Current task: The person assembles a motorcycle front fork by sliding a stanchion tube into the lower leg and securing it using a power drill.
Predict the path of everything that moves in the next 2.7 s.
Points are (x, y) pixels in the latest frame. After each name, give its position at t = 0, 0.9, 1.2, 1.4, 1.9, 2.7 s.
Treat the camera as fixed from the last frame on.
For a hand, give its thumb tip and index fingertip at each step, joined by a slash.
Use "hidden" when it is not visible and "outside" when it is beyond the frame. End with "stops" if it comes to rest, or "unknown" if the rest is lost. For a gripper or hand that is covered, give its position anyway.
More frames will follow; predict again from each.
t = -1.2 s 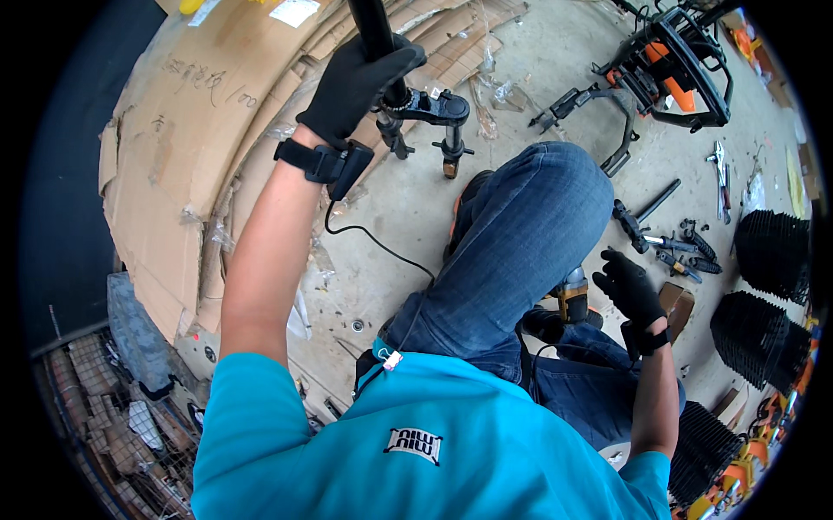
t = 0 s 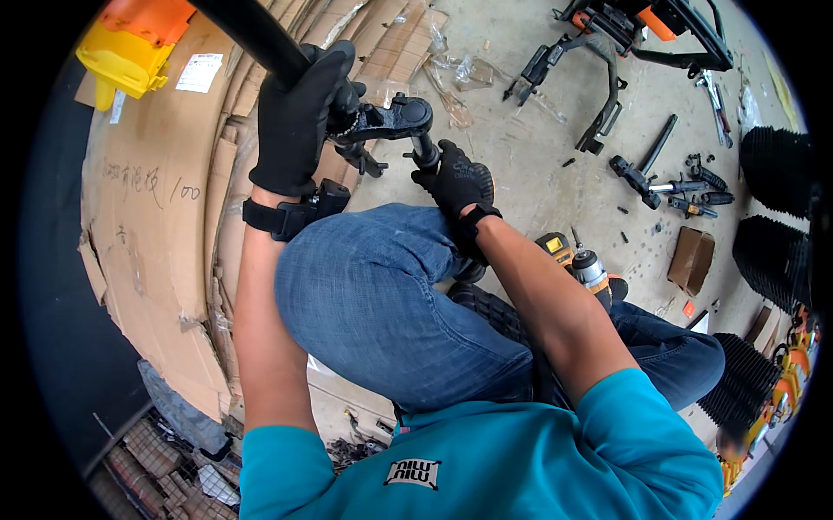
black motorcycle front fork assembly: (359, 121) (332, 124) (329, 133) (328, 133) (324, 138) (323, 148)
left hand: (341, 52)/(343, 77) (286, 69)/(292, 92) (279, 83)/(280, 108) (277, 81)/(277, 108) (263, 92)/(269, 124) (266, 100)/(267, 131)
right hand: (418, 176)/(445, 146) (402, 153)/(416, 137) (409, 172)/(410, 149) (407, 167)/(421, 131) (406, 173)/(416, 142) (447, 193)/(456, 175)

